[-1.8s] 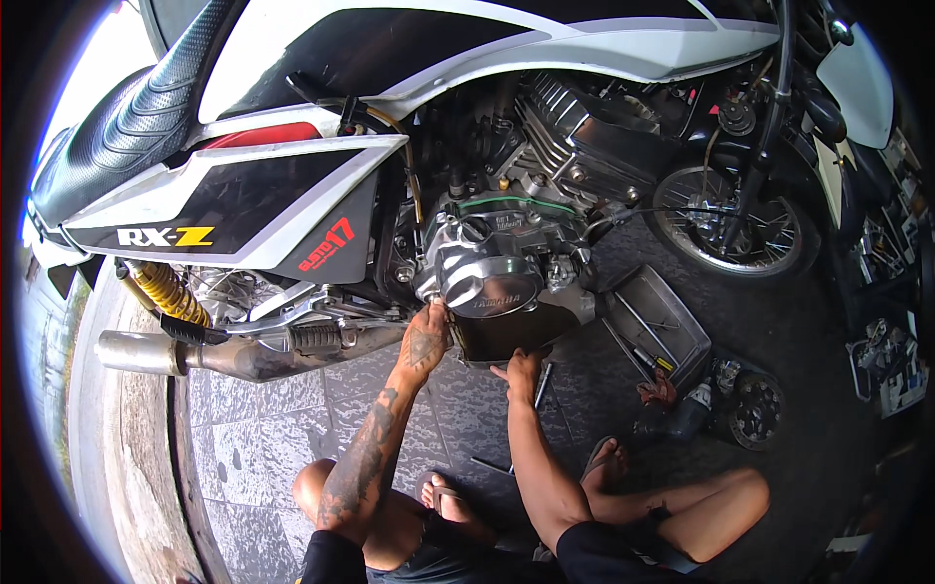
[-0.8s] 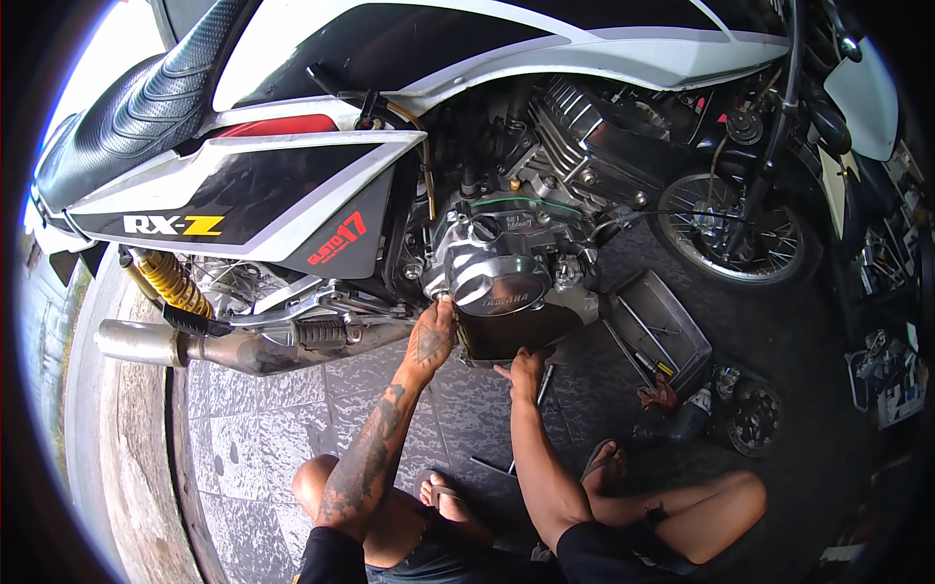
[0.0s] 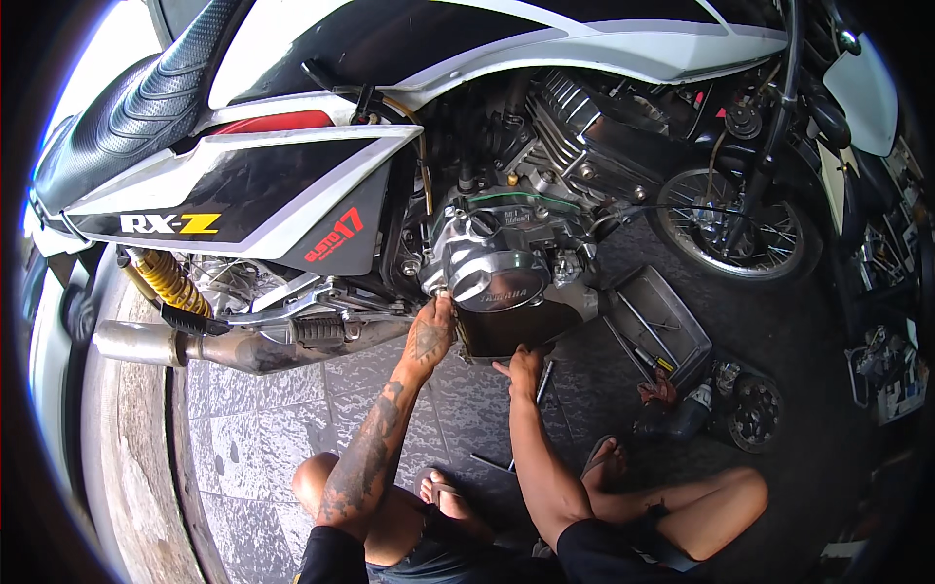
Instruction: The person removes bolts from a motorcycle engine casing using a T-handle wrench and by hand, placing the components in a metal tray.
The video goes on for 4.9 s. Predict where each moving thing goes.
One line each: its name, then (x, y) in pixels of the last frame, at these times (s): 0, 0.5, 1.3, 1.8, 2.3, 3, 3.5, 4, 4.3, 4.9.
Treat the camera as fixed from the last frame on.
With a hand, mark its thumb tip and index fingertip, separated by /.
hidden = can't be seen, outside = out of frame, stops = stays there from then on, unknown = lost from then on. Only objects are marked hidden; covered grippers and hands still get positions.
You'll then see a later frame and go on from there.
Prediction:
left hand: (447, 315)/(450, 309) (448, 317)/(450, 310) (445, 295)/(450, 314) (447, 303)/(446, 308) (445, 317)/(447, 305) (445, 289)/(453, 313) stops

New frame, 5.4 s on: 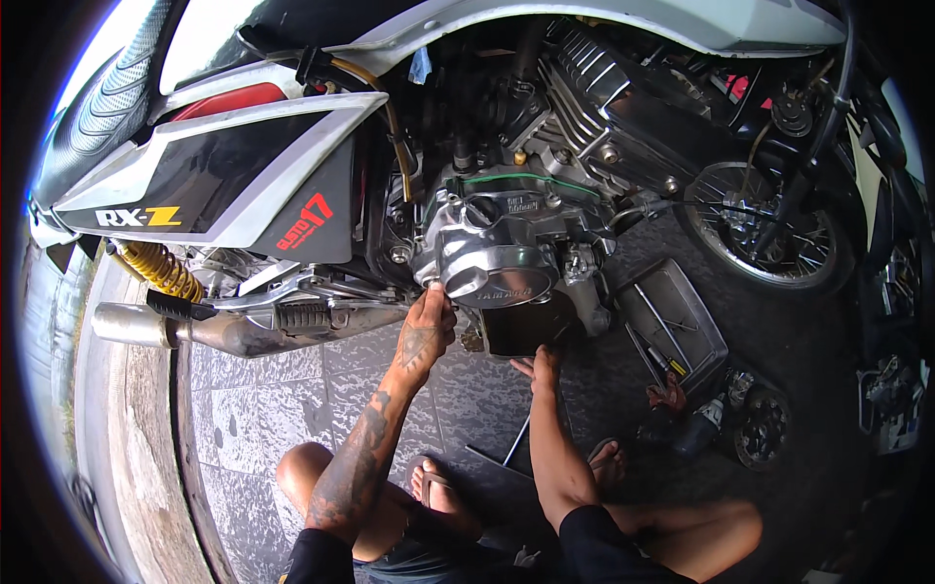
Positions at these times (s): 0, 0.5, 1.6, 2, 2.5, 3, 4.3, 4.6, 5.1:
left hand: (437, 281)/(445, 311) (435, 281)/(444, 310) (440, 278)/(448, 303) (442, 275)/(450, 301) (443, 277)/(453, 302) (442, 279)/(455, 302) (410, 284)/(429, 279) (409, 284)/(428, 271) (420, 274)/(432, 267)
right hand: (539, 343)/(545, 340) (536, 341)/(538, 342) (601, 235)/(613, 228) (606, 238)/(604, 234) (609, 241)/(605, 241) (608, 244)/(606, 245) (609, 242)/(606, 237) (608, 243)/(620, 229) (615, 247)/(631, 223)

